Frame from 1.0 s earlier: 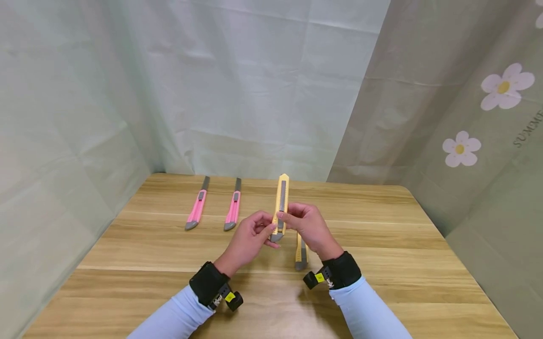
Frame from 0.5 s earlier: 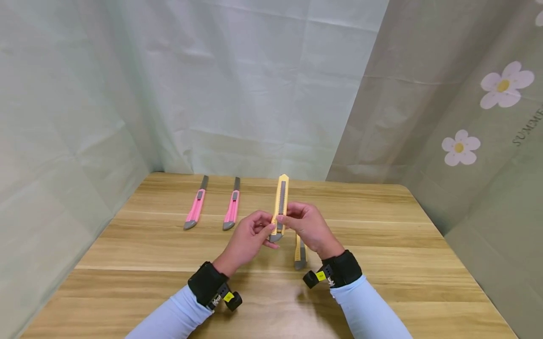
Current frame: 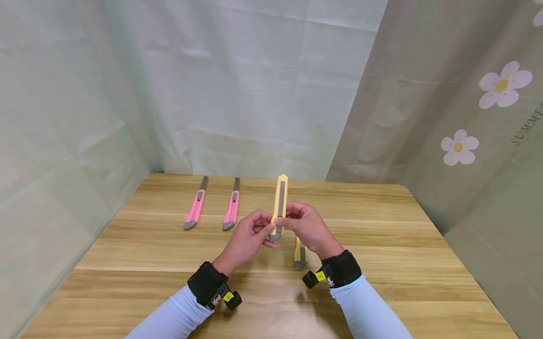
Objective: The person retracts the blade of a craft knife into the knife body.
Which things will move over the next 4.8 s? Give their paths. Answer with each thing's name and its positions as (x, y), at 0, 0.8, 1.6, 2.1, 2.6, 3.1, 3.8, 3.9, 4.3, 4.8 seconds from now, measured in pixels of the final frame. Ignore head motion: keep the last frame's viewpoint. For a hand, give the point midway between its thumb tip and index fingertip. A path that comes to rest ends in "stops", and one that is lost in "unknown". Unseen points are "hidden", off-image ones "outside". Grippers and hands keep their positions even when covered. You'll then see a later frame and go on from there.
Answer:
yellow craft knife: (280, 208) (284, 218) (284, 225) (285, 233) stops
left hand: (267, 224) (269, 233) (270, 241) (271, 252) (272, 256) (273, 256) (273, 256) (272, 256) (259, 235) (231, 215)
right hand: (266, 217) (270, 213) (273, 202) (273, 204) (272, 209) (273, 216) (275, 218) (276, 217) (267, 210) (244, 207)

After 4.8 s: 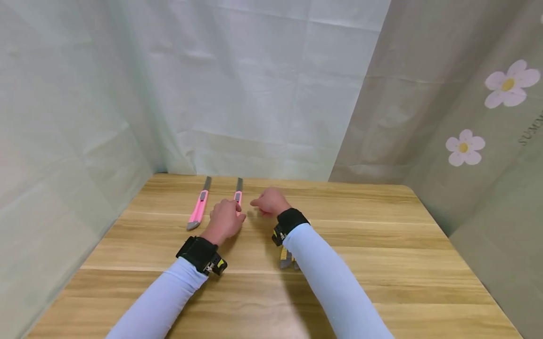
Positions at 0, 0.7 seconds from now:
right hand: (247, 208) (227, 204)

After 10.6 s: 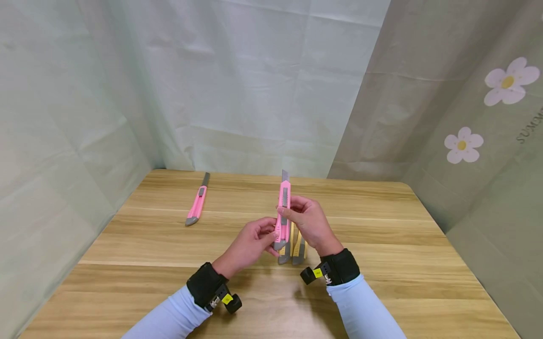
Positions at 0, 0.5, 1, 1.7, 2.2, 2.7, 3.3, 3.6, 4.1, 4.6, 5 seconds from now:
pink craft knife: (283, 216) (284, 213) (285, 213) (284, 212) (283, 212) (281, 211) (281, 210) (281, 210) (280, 209) stops

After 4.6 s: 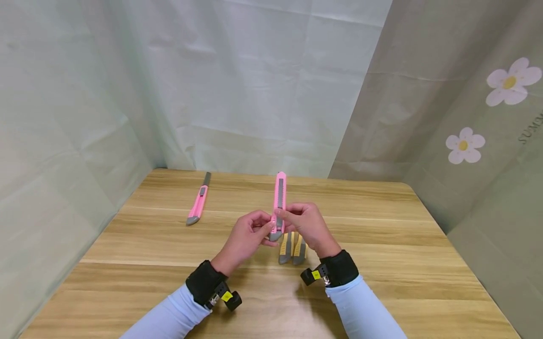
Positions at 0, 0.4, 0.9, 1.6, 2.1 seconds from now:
pink craft knife: (279, 206) (279, 206) (278, 206) (277, 216) (275, 231)
left hand: (267, 224) (267, 223) (267, 223) (265, 236) (263, 252)

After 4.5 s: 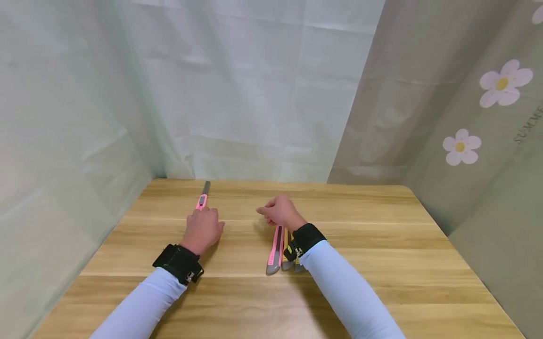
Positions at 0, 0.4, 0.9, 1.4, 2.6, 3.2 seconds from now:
pink craft knife: (201, 204) (202, 208) (207, 214) (242, 212) (278, 227) (286, 230)
left hand: (210, 224) (189, 216) (195, 228) (230, 224) (269, 242) (275, 251)
right hand: (250, 215) (243, 210) (242, 212) (242, 210) (268, 200) (276, 203)

